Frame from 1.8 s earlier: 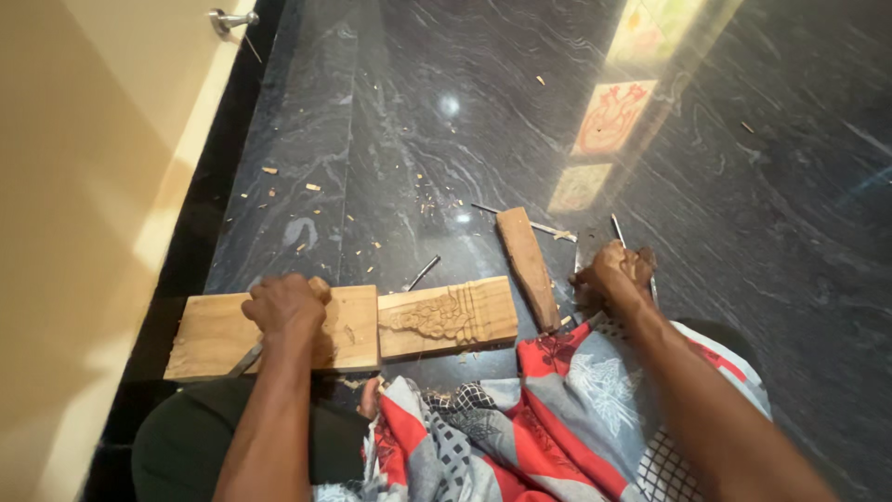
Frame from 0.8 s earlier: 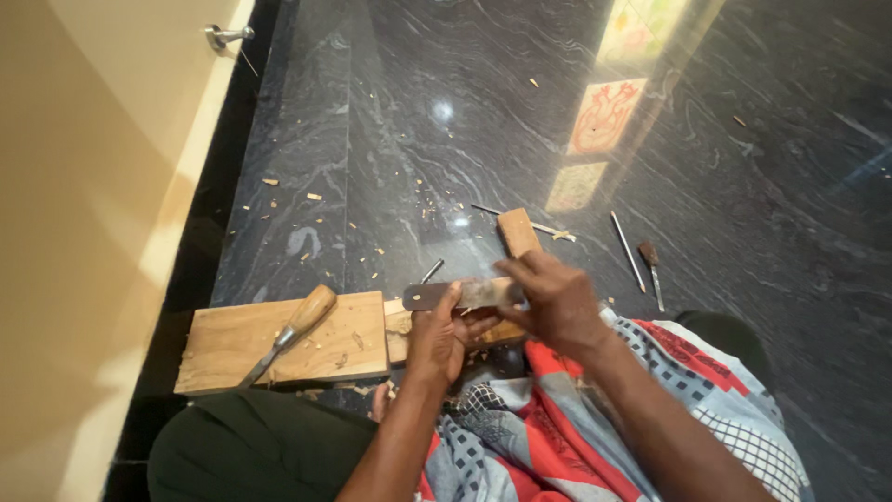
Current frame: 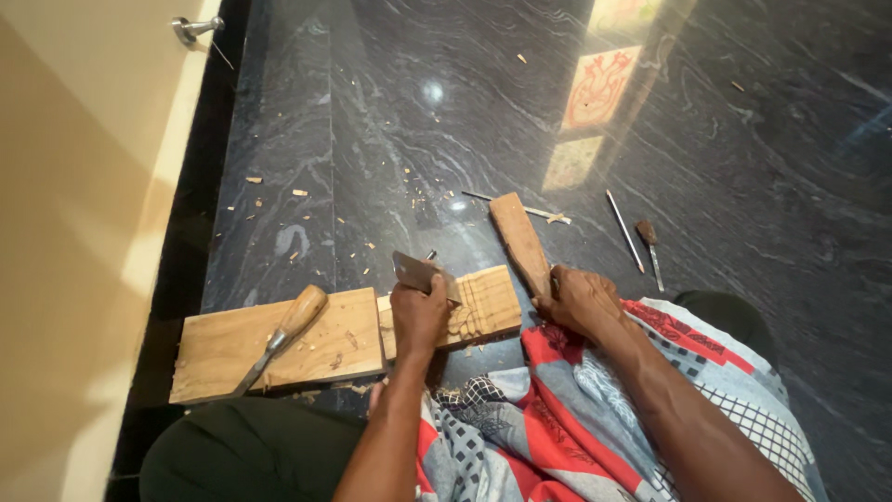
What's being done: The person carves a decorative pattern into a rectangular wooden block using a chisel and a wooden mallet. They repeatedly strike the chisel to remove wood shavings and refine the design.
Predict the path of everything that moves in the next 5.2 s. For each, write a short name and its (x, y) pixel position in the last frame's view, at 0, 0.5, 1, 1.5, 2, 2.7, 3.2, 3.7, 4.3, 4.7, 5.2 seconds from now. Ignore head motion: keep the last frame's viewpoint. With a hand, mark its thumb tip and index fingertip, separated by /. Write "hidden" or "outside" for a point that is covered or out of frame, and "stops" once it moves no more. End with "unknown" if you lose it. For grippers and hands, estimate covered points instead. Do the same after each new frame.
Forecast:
flat metal chisel blade: (425, 276) (437, 277) (435, 274) (437, 274) (437, 274) (443, 271) (450, 271) (456, 266) (454, 258) (458, 256) (390, 251)
wooden mallet: (524, 250) (521, 247) (521, 245) (520, 247) (548, 179) (354, 156) (414, 225) (431, 220) (405, 181) (431, 199) (530, 244)
left hand: (438, 274)/(437, 265) (451, 272)/(451, 278) (447, 269)/(449, 267) (450, 271)/(453, 269) (452, 268)/(452, 266) (459, 269)/(454, 270) (464, 268)/(464, 270) (468, 267)/(464, 272) (468, 265)/(466, 270) (472, 262)/(467, 263) (401, 247)/(405, 243)
right hand: (535, 300)/(557, 289) (535, 301)/(558, 290) (536, 302)/(558, 289) (532, 309)/(557, 283) (564, 261)/(562, 235) (441, 160)/(439, 142) (471, 189)/(470, 180) (491, 185)/(485, 177) (467, 164)/(462, 144) (490, 182)/(490, 168) (550, 291)/(567, 271)

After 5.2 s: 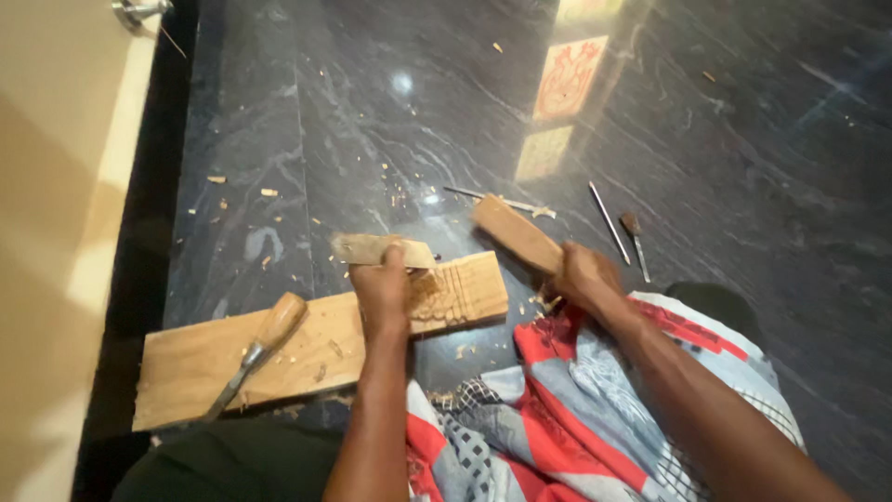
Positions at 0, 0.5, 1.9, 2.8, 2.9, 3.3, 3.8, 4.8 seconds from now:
flat metal chisel blade: (383, 251) (386, 266) (430, 266) (437, 263) (434, 265) (427, 267) (433, 267) (435, 260)
wooden mallet: (527, 240) (535, 255) (535, 255) (531, 243) (530, 243) (529, 241) (528, 242) (504, 155)
left hand: (396, 246)/(399, 242) (400, 258)/(389, 245) (447, 265)/(449, 264) (452, 265)/(453, 264) (449, 266)/(450, 269) (446, 265)/(449, 288) (448, 266)/(447, 263) (453, 267)/(453, 271)
right hand: (548, 287)/(563, 266) (477, 310)/(494, 297) (482, 300)/(493, 281) (544, 274)/(553, 231) (546, 271)/(551, 236) (542, 273)/(552, 240) (544, 273)/(553, 241) (536, 226)/(549, 171)

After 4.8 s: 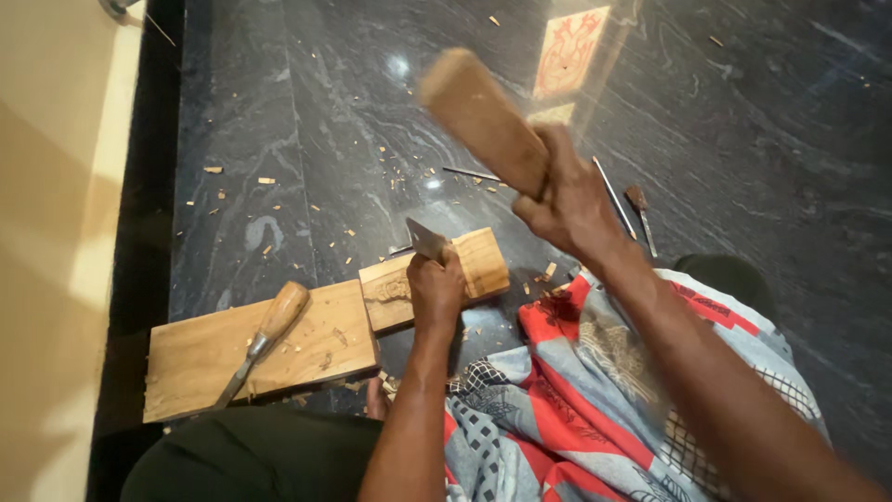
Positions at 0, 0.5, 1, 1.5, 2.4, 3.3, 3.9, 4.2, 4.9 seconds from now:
flat metal chisel blade: (429, 241) (429, 246) (429, 247) (433, 246) (430, 259) (436, 257) (438, 261) (443, 269) (433, 268)
wooden mallet: (492, 128) (415, 194) (399, 210) (398, 209) (555, 174) (376, 131) (390, 226) (444, 220) (529, 209)
left hand: (447, 247)/(449, 251) (448, 247)/(450, 249) (449, 247)/(451, 253) (451, 247)/(451, 252) (448, 257)/(450, 266) (458, 260)/(457, 266) (459, 266)/(461, 272) (458, 266)/(458, 268) (450, 267)/(454, 297)
right hand: (528, 201)/(539, 143) (466, 162)/(436, 153) (439, 178)/(415, 162) (457, 178)/(423, 164) (576, 235)/(591, 171) (457, 178)/(430, 148) (448, 203)/(415, 175) (509, 219)/(478, 185) (521, 265)/(534, 249)

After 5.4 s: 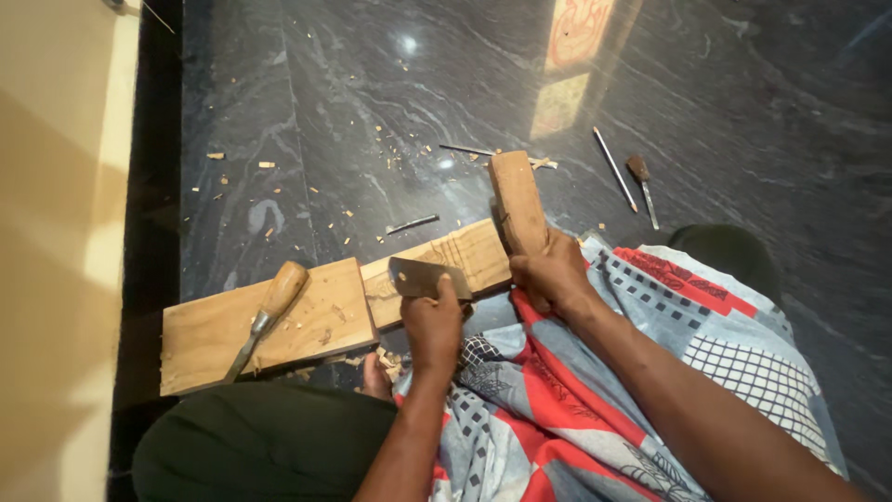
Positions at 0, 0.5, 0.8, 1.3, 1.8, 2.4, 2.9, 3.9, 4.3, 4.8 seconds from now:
flat metal chisel blade: (428, 279) (436, 277) (436, 276) (436, 274) (441, 275) (442, 272) (446, 276) (430, 256) (443, 251) (413, 252)
wooden mallet: (519, 208) (520, 210) (522, 211) (505, 136) (334, 94) (380, 217) (401, 273) (606, 100) (414, 100) (507, 139)
left hand: (446, 277)/(456, 295) (452, 273)/(457, 286) (452, 270)/(458, 286) (455, 271)/(460, 282) (457, 273)/(460, 276) (460, 272)/(462, 279) (461, 267)/(459, 269) (446, 252)/(451, 259) (461, 255)/(459, 261) (432, 250)/(445, 265)
right hand: (516, 261)/(519, 248) (517, 262)/(525, 252) (519, 264)/(527, 254) (521, 215)/(543, 178) (460, 163)/(446, 99) (440, 192)/(423, 161) (442, 217)/(436, 195) (580, 184)/(628, 131) (500, 160)/(489, 102) (547, 204)/(559, 154)

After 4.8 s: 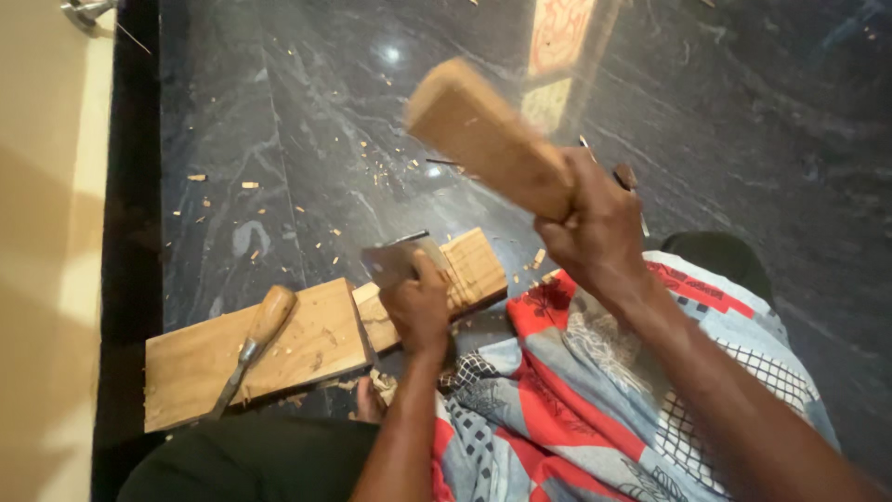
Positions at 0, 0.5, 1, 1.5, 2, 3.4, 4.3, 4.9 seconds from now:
flat metal chisel blade: (404, 261) (423, 256) (428, 261) (416, 263) (421, 250) (420, 248) (423, 228) (406, 240)
wooden mallet: (496, 144) (668, 83) (575, 107) (515, 123) (696, 87) (465, 145) (420, 115) (470, 126)
left hand: (423, 258)/(437, 272) (442, 252)/(450, 265) (448, 257)/(454, 270) (436, 254)/(452, 277) (438, 248)/(441, 258) (437, 244)/(439, 248) (440, 236)/(436, 246) (427, 236)/(430, 246)
right hand: (540, 209)/(551, 158) (610, 164)/(681, 101) (507, 76)/(513, 40) (546, 197)/(564, 150) (603, 149)/(686, 91) (522, 206)/(535, 154) (484, 159)/(491, 129) (520, 203)/(540, 157)

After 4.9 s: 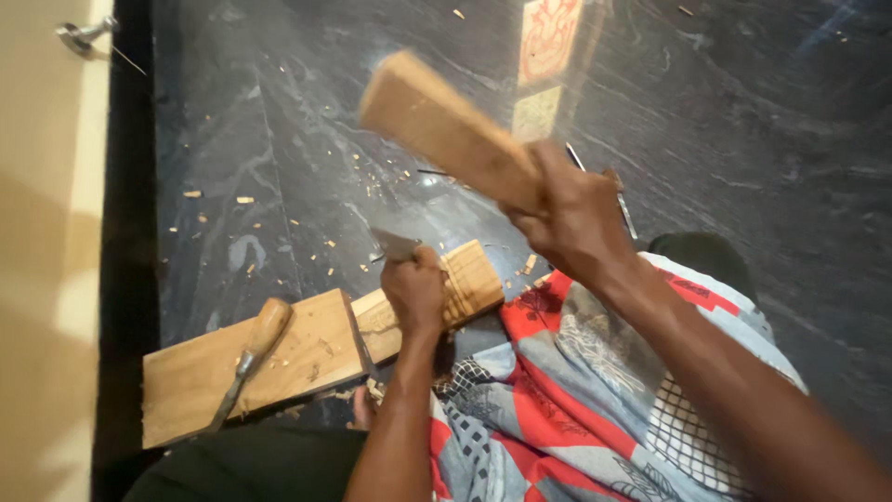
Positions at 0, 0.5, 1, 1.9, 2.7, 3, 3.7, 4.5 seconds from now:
flat metal chisel blade: (401, 248) (420, 256) (425, 261) (435, 273) (444, 282) (430, 285) (440, 289) (345, 293)
wooden mallet: (457, 135) (704, 45) (450, 159) (531, 82) (452, 166) (467, 187) (870, 103) (521, 218)
left hand: (422, 243)/(426, 253) (439, 260)/(441, 270) (442, 264)/(447, 274) (451, 279)/(446, 287) (461, 288)/(454, 294) (447, 287)/(448, 296) (460, 292)/(455, 300) (356, 281)/(346, 275)
right hand: (509, 208)/(526, 162) (591, 97)/(690, 15) (509, 229)/(535, 178) (542, 175)/(616, 124) (521, 244)/(535, 214) (557, 250)/(569, 210) (720, 173)/(821, 101) (517, 262)/(532, 267)

